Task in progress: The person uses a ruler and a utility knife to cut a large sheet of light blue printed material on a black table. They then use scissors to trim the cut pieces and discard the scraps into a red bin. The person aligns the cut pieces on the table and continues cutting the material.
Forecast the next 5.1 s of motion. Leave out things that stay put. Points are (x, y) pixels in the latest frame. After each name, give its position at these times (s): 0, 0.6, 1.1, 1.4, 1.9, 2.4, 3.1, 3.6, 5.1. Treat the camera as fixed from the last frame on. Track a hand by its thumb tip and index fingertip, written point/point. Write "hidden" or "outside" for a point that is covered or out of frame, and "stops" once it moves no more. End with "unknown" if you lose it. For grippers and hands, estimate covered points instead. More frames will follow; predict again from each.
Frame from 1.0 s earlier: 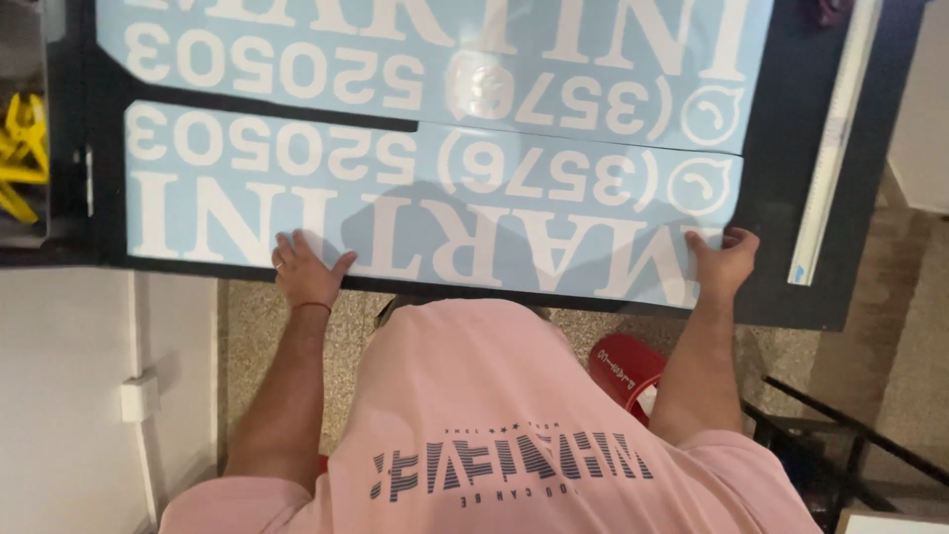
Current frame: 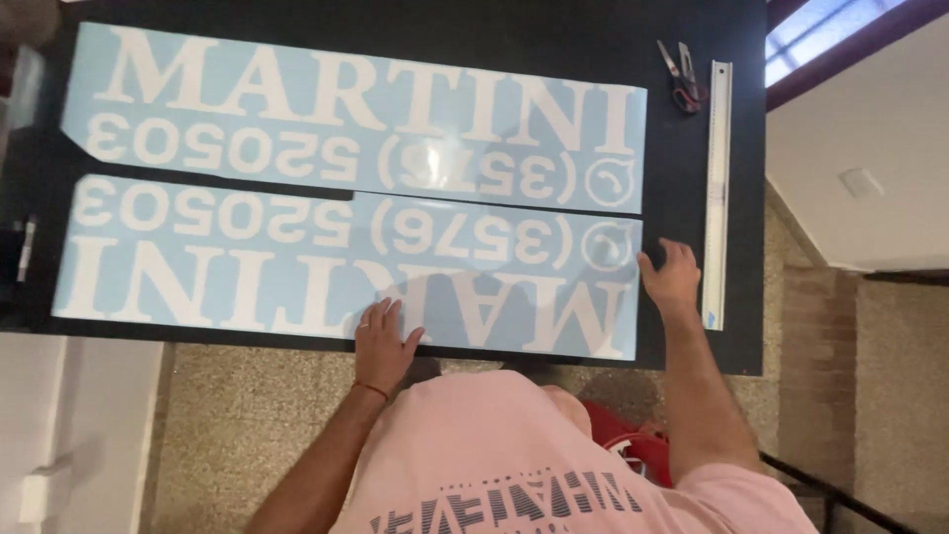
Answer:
light blue printed MARTINI sheet: (353, 271) (389, 264) (455, 287) (482, 285) (486, 289) (488, 285) (484, 281) (500, 289) (524, 291)
scissors with black and red handles: (679, 80) (679, 80) (654, 92) (676, 109) (674, 183) (661, 199) (680, 250) (678, 245) (670, 237)
left hand: (422, 328)/(399, 303) (547, 333)/(524, 352) (536, 350)/(525, 355) (589, 336)/(568, 341) (571, 339)/(549, 353) (568, 341)/(554, 351) (567, 340)/(550, 351) (571, 341)/(555, 352) (578, 342)/(561, 351)
right hand: (641, 252)/(662, 237) (674, 89)/(685, 70) (621, 133)/(639, 107) (624, 145)/(645, 127) (644, 210)/(631, 195) (630, 227)/(622, 205) (652, 270)/(643, 276) (643, 263)/(635, 270) (641, 258)/(638, 255)

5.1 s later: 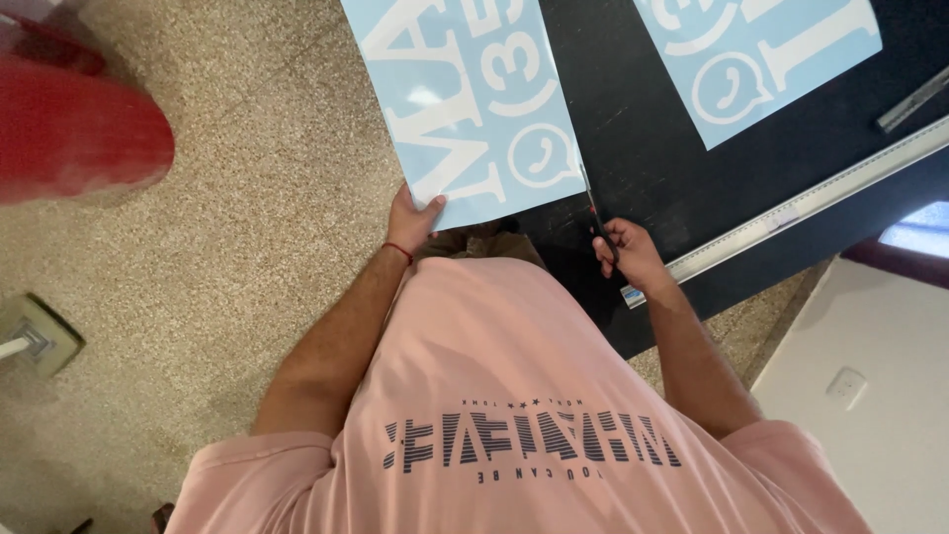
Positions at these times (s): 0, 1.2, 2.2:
light blue printed MARTINI sheet: (469, 101) (466, 112) (476, 122)
scissors with black and red handles: (596, 218) (586, 187) (580, 185)
left hand: (442, 195)/(429, 186) (444, 201)/(427, 190) (444, 214)/(431, 198)
right hand: (593, 237)/(598, 234) (586, 191)/(589, 203) (572, 200)/(590, 209)

